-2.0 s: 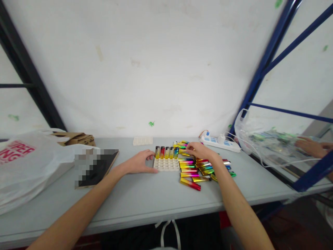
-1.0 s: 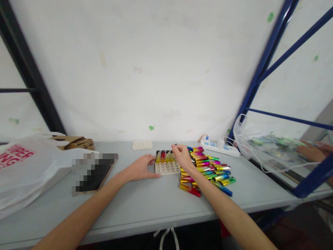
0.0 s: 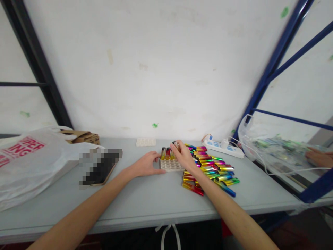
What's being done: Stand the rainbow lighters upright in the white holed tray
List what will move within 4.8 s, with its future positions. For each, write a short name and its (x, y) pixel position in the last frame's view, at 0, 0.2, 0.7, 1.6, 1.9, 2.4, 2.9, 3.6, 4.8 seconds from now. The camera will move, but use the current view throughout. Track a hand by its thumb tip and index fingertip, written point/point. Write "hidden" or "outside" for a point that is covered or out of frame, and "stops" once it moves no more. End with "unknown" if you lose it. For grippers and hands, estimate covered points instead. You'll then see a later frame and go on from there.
gold lighter: (175, 146) (171, 159) (163, 157) stops
green and gold lighter: hidden hidden hidden (185, 147) (186, 146) (191, 144) (183, 149) (181, 152) (172, 155)
right hand: (171, 145)/(174, 150) (167, 153)/(172, 157) (164, 157)/(167, 158) (184, 153)/(185, 151) (186, 148)/(186, 148) (192, 136)/(191, 139) (181, 141)/(184, 154) (179, 146)/(181, 157) (167, 155)/(168, 153)

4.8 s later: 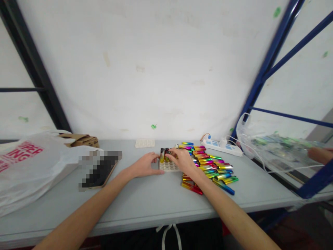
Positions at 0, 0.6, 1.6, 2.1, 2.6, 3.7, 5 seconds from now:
blue and gold lighter: hidden hidden (188, 138) (186, 140) (183, 141) (180, 148) (171, 155)
right hand: (166, 156)/(167, 154) (164, 156)/(170, 158) (188, 139)/(187, 138) (184, 138)/(183, 144) (177, 140)/(181, 151) (173, 146)/(177, 154) (178, 146)/(181, 152)

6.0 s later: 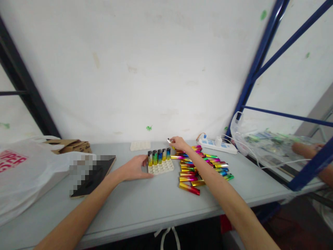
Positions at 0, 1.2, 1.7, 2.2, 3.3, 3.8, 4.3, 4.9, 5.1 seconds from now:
silver and gold lighter: (170, 141) (179, 147) (176, 149) (171, 152) (170, 156) stops
pink and gold lighter: hidden hidden hidden hidden (179, 150) (179, 150) (182, 151) (183, 141) (184, 143)
left hand: (153, 175)/(148, 166) (160, 174)/(154, 167) (161, 174)/(154, 167) (160, 174)/(154, 167) (150, 178)/(146, 167) unknown
right hand: (170, 144)/(169, 143) (179, 141)/(181, 151) (175, 142)/(178, 153) (169, 149)/(170, 150) (174, 149)/(174, 148) (173, 154)/(172, 148) (180, 155)/(179, 153) (181, 138)/(180, 140) (182, 137)/(181, 146)

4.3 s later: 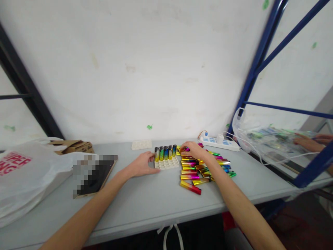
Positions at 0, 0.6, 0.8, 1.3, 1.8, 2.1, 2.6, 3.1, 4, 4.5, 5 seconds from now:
pink and gold lighter: (183, 149) (184, 139) (185, 141) (178, 148) (180, 147) (179, 147) (179, 149) (176, 153) stops
magenta and gold lighter: hidden hidden hidden hidden hidden hidden hidden hidden hidden (189, 158) (183, 142)
right hand: (182, 153)/(180, 151) (182, 137)/(181, 138) (182, 136)/(182, 145) (175, 140)/(180, 152) (173, 144)/(178, 153) (173, 144)/(178, 154) (172, 145)/(178, 153) (173, 150)/(179, 154) (175, 156)/(180, 157) (188, 164)/(188, 163) (184, 142)/(182, 142)

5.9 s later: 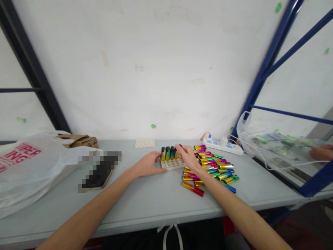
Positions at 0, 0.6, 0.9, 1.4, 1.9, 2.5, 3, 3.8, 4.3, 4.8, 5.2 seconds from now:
magenta and gold lighter: (182, 148) (180, 151) (181, 152) (171, 161) (164, 158) stops
magenta and gold lighter: hidden hidden hidden hidden hidden hidden (190, 152) (191, 144) (186, 145) (180, 152) (178, 152)
right hand: (175, 145)/(181, 155) (173, 149)/(180, 157) (174, 149)/(180, 157) (167, 157)/(174, 161) (164, 158)/(169, 159) (186, 145)/(186, 146) (186, 155)/(186, 155) (186, 140)/(187, 142) (183, 141)/(182, 148) (174, 151)/(179, 158) (172, 151)/(177, 158)

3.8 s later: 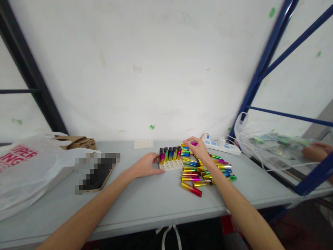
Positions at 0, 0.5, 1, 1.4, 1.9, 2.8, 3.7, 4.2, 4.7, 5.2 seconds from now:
magenta and gold lighter: (189, 144) (185, 146) (178, 153) (177, 153) (175, 153) (166, 159) stops
blue and gold lighter: hidden hidden hidden hidden hidden hidden (185, 154) (186, 139) (183, 145) hidden
right hand: (184, 141)/(186, 143) (181, 142)/(181, 149) (172, 152)/(177, 159) (170, 152)/(175, 159) (171, 151)/(173, 154) (163, 159)/(170, 160) (185, 156)/(184, 155) (187, 139)/(186, 138) (185, 140)/(180, 140) unknown

